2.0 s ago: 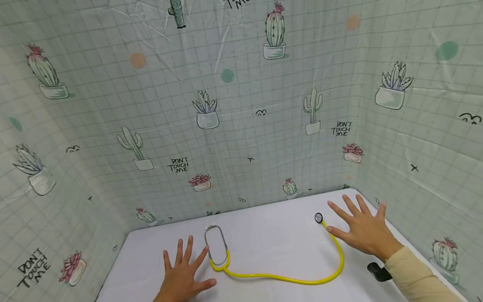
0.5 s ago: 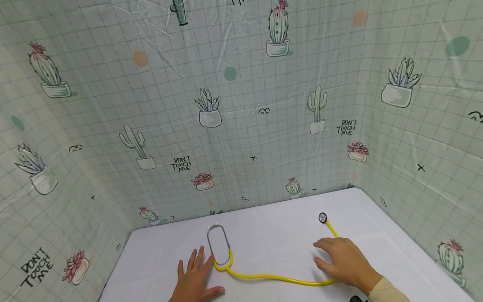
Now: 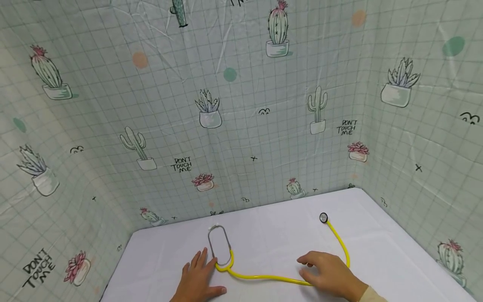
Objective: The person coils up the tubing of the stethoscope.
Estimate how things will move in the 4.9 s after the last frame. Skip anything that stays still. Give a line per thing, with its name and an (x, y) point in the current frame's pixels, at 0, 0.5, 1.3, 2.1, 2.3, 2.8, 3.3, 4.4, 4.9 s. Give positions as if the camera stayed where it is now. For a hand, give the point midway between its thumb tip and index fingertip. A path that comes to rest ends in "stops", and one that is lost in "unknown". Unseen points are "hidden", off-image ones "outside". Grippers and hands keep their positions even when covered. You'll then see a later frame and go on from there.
yellow stethoscope: (263, 277) (263, 277) (262, 279) (260, 270) (263, 270) (265, 269) (271, 265) stops
left hand: (224, 272) (224, 271) (224, 266) (236, 273) (240, 274) (233, 273) (229, 275) (224, 264) (216, 260)
right hand: (299, 263) (288, 273) (271, 276) (275, 275) (281, 274) (285, 271) (291, 266) stops

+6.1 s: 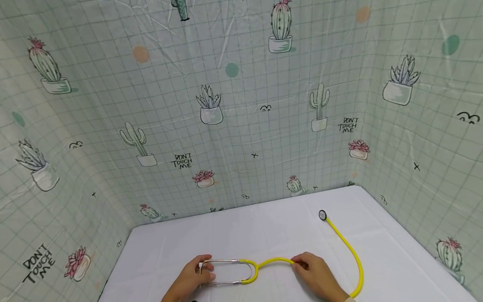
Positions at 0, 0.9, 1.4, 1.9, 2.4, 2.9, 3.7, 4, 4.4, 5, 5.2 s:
yellow stethoscope: (272, 260) (272, 258) (271, 259) (270, 252) (270, 235) (272, 225) (276, 232) (279, 237) (280, 240) (280, 240) (279, 236)
left hand: (216, 263) (214, 266) (215, 269) (212, 256) (214, 242) (220, 235) (224, 241) (229, 243) (234, 243) (237, 242) (237, 240)
right hand: (292, 261) (293, 260) (292, 259) (289, 254) (284, 243) (280, 233) (287, 216) (284, 214) (273, 218) (266, 224) (264, 226)

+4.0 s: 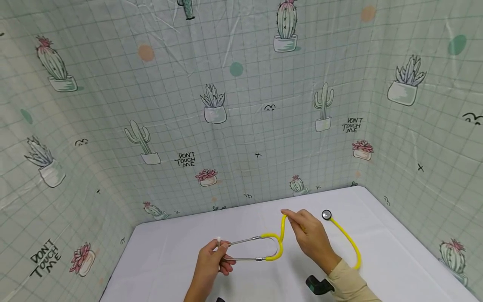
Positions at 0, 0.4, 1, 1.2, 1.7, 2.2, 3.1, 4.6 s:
yellow stethoscope: (281, 236) (283, 239) (283, 239) (281, 235) (276, 221) (267, 212) (247, 220) (271, 244)
left hand: (232, 241) (237, 242) (240, 241) (240, 239) (237, 235) (233, 231) (215, 230) (242, 243)
right hand: (287, 214) (276, 217) (269, 223) (266, 225) (261, 230) (258, 236) (266, 250) (276, 229)

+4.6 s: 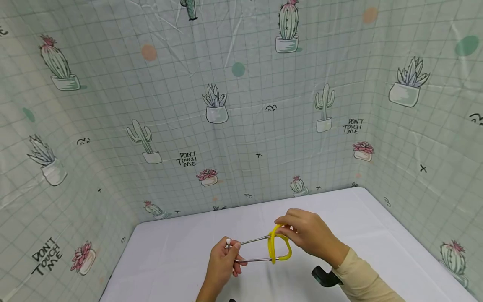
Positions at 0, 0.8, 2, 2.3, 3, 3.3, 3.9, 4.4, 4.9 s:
yellow stethoscope: (272, 244) (276, 246) (261, 226) (254, 223) (252, 225) (256, 229) (259, 229) (258, 231) (266, 238)
left hand: (243, 243) (247, 244) (232, 232) (227, 230) (226, 231) (229, 232) (232, 231) (232, 233) (240, 235)
right hand: (277, 228) (277, 223) (267, 237) (268, 244) (270, 255) (272, 258) (271, 264) (281, 253) (280, 237)

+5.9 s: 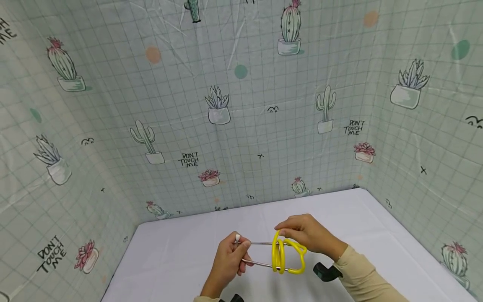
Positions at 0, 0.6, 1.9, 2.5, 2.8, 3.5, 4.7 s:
yellow stethoscope: (279, 255) (270, 240) (263, 230) (262, 231) (267, 234) stops
left hand: (252, 241) (244, 234) (237, 231) (237, 233) (242, 235) stops
right hand: (279, 229) (277, 235) (266, 260) (268, 247) (280, 239) (282, 237) (286, 239)

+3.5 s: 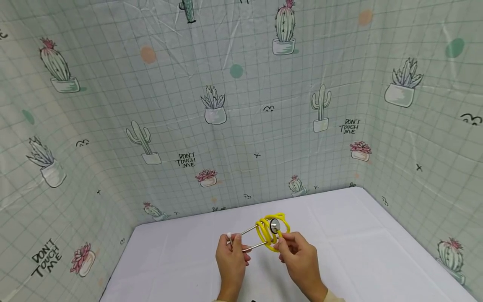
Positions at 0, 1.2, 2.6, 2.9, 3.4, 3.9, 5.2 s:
yellow stethoscope: (265, 232) (265, 232) (270, 234) (269, 236) (269, 237) (272, 239) (274, 244)
left hand: (241, 233) (242, 233) (250, 239) (247, 239) (246, 237) (248, 237) (251, 241)
right hand: (279, 236) (284, 238) (291, 233) (291, 234) (291, 232) (292, 232) (296, 235)

